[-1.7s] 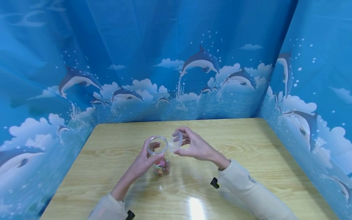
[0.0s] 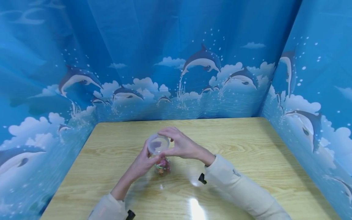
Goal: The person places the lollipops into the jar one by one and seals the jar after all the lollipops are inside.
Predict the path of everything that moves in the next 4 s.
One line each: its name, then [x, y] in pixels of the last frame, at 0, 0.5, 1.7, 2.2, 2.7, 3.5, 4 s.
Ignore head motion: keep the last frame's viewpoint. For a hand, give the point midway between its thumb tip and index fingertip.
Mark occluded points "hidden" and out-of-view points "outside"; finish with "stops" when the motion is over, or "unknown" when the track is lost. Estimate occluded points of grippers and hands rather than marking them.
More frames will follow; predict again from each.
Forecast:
right hand: [158, 144] [158, 144] [165, 148] [158, 142] [163, 145] [159, 142] [161, 143]

